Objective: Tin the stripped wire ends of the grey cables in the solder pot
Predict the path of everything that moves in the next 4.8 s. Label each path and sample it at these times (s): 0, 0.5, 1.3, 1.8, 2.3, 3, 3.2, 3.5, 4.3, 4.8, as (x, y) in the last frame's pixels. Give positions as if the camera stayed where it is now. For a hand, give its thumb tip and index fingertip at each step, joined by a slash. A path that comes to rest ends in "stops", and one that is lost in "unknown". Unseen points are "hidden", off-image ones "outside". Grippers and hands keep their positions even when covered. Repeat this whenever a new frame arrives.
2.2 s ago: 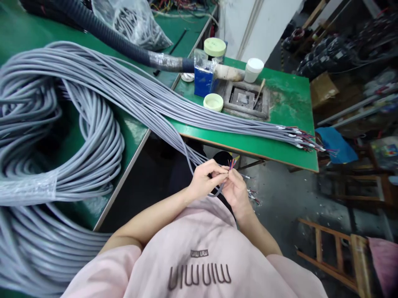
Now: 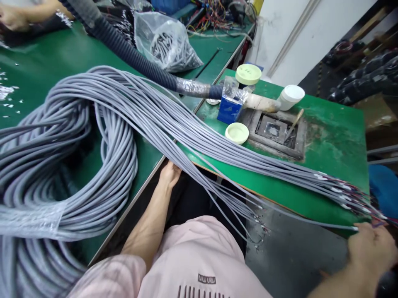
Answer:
grey cable with stripped wire ends: (280, 211) (275, 210) (249, 203) (255, 202) (257, 192) (257, 190) (266, 190) (268, 192) (267, 191) (261, 197)
left hand: (178, 153)/(179, 156) (176, 152)/(177, 155) (199, 194)/(198, 196) (240, 172)/(239, 170) (237, 179)/(236, 173) (236, 181)/(236, 175) stops
right hand: (355, 221)/(363, 232) (351, 219)/(347, 219) (264, 170)/(261, 176) (254, 160)/(256, 171) (238, 128)/(240, 135) (247, 126)/(253, 131) (279, 126)/(284, 133) (279, 130)/(282, 136) (279, 131)/(282, 137) (268, 152)/(272, 164)

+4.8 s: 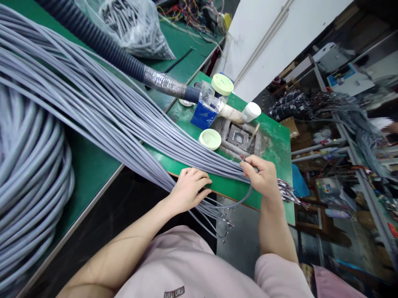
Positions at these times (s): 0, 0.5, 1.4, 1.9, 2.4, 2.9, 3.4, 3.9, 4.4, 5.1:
grey cable with stripped wire ends: (236, 204) (233, 216) (177, 212) (173, 216) (172, 207) (224, 229) (239, 204) (226, 194) (227, 191) (229, 173)
left hand: (212, 191)/(212, 184) (215, 188)/(215, 181) (222, 190)/(220, 180) (226, 206)/(225, 208) (216, 196)/(217, 195) (213, 189)/(216, 185) (190, 185)/(194, 180) (190, 183)/(193, 180) stops
right hand: (242, 163)/(244, 172) (232, 178)/(232, 187) (224, 195)/(224, 174) (221, 189)/(220, 191) (228, 191)/(224, 189) (217, 204)/(212, 199) (246, 138)/(239, 135) (229, 131)/(224, 131) (227, 130)/(222, 132) (262, 124)/(257, 127)

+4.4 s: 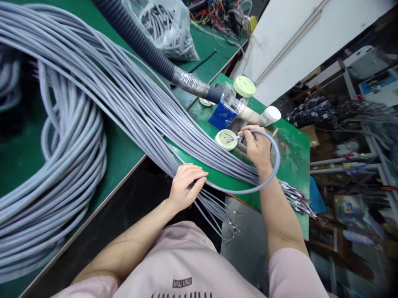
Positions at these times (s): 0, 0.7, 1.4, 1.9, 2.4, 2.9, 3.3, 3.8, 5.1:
grey cable with stripped wire ends: (239, 192) (242, 175) (240, 170) (240, 249) (217, 253) (214, 256) (214, 256) (214, 256) (209, 209)
left hand: (204, 179)/(208, 176) (203, 180)/(208, 177) (202, 179)/(208, 177) (231, 192)/(235, 189) (230, 198)/(228, 203) (229, 198)/(226, 204) (228, 197)/(224, 207) (225, 195)/(221, 207) (209, 194)/(214, 200)
right hand: (246, 131)/(240, 133) (283, 129)/(277, 131) (278, 128)/(272, 130) (238, 208)/(232, 202) (225, 223)/(224, 215) (223, 226)/(224, 216) (221, 226)/(222, 217) (220, 227)/(221, 217) (203, 209)/(205, 223)

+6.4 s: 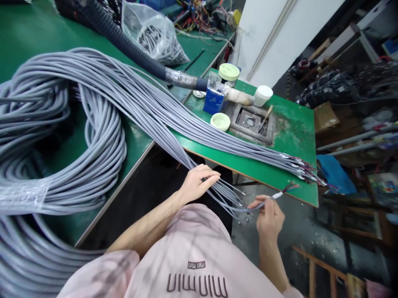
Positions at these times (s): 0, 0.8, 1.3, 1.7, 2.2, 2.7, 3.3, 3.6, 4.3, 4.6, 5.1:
grey cable with stripped wire ends: hidden hidden (249, 158) (207, 196) (200, 198) (201, 197) (203, 193) (223, 187) (230, 185) (222, 174) (224, 161)
left hand: (219, 178)/(221, 178) (237, 147)/(235, 148) (239, 156)/(238, 158) (214, 174)/(215, 173) (219, 155)/(216, 157) (216, 160)/(215, 159) (214, 156)/(212, 157) (221, 168)/(223, 168) (226, 168)/(223, 169) (216, 155)/(216, 150) (208, 155)/(211, 152)
right hand: (269, 199)/(257, 198) (241, 173)/(231, 174) (274, 167)/(261, 162) (222, 174)/(215, 184) (212, 180)/(206, 190) (211, 178)/(207, 189) (208, 178)/(206, 187) (221, 175)/(211, 173) (226, 169)/(223, 167) (233, 145)/(232, 152) (224, 120)/(228, 124)

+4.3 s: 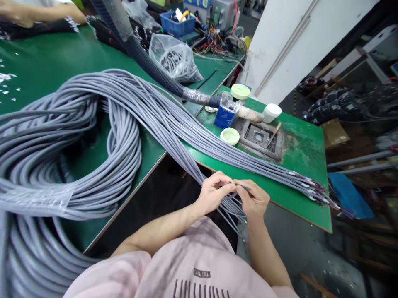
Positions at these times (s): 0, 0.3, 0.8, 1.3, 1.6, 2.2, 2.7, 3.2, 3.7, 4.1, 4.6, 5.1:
grey cable with stripped wire ends: (239, 203) (231, 191) (232, 176) (233, 175) (239, 168) (246, 163) (248, 165) (234, 196) (202, 166) (201, 168) (199, 176) (201, 177)
left hand: (236, 185)/(233, 186) (227, 171)/(227, 166) (217, 169)/(220, 166) (217, 168)/(220, 166) (214, 166)/(217, 164) (215, 167)/(218, 165) (215, 167)/(218, 165) (230, 174)/(229, 169) (228, 165)/(227, 165) (233, 174)/(233, 166) (239, 192)/(239, 197) (234, 192)/(235, 197)
right hand: (236, 185)/(233, 183) (244, 162)/(242, 168) (234, 135)/(237, 139) (234, 136)/(235, 138) (254, 130)/(259, 135) (263, 138)/(264, 141) (266, 135)/(271, 139) (247, 162)/(247, 170) (234, 174)/(230, 175) (237, 180)/(231, 186) (235, 183)/(234, 183) (250, 165)/(252, 174)

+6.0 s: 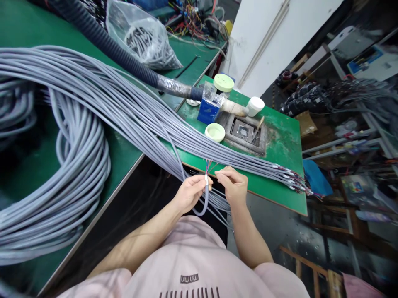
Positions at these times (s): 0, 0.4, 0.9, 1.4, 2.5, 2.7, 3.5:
grey cable with stripped wire ends: (199, 214) (198, 211) (227, 176) (219, 155) (224, 142) (228, 131) (228, 131)
left hand: (208, 181)/(211, 182) (207, 175)/(210, 177) (195, 169)/(196, 163) (208, 173)/(210, 173) stops
right hand: (218, 174)/(216, 174) (217, 183)/(210, 180) (250, 142)/(246, 133) (232, 119)/(228, 120) (248, 109)/(244, 111) (258, 110)/(254, 113) (256, 116)/(252, 119)

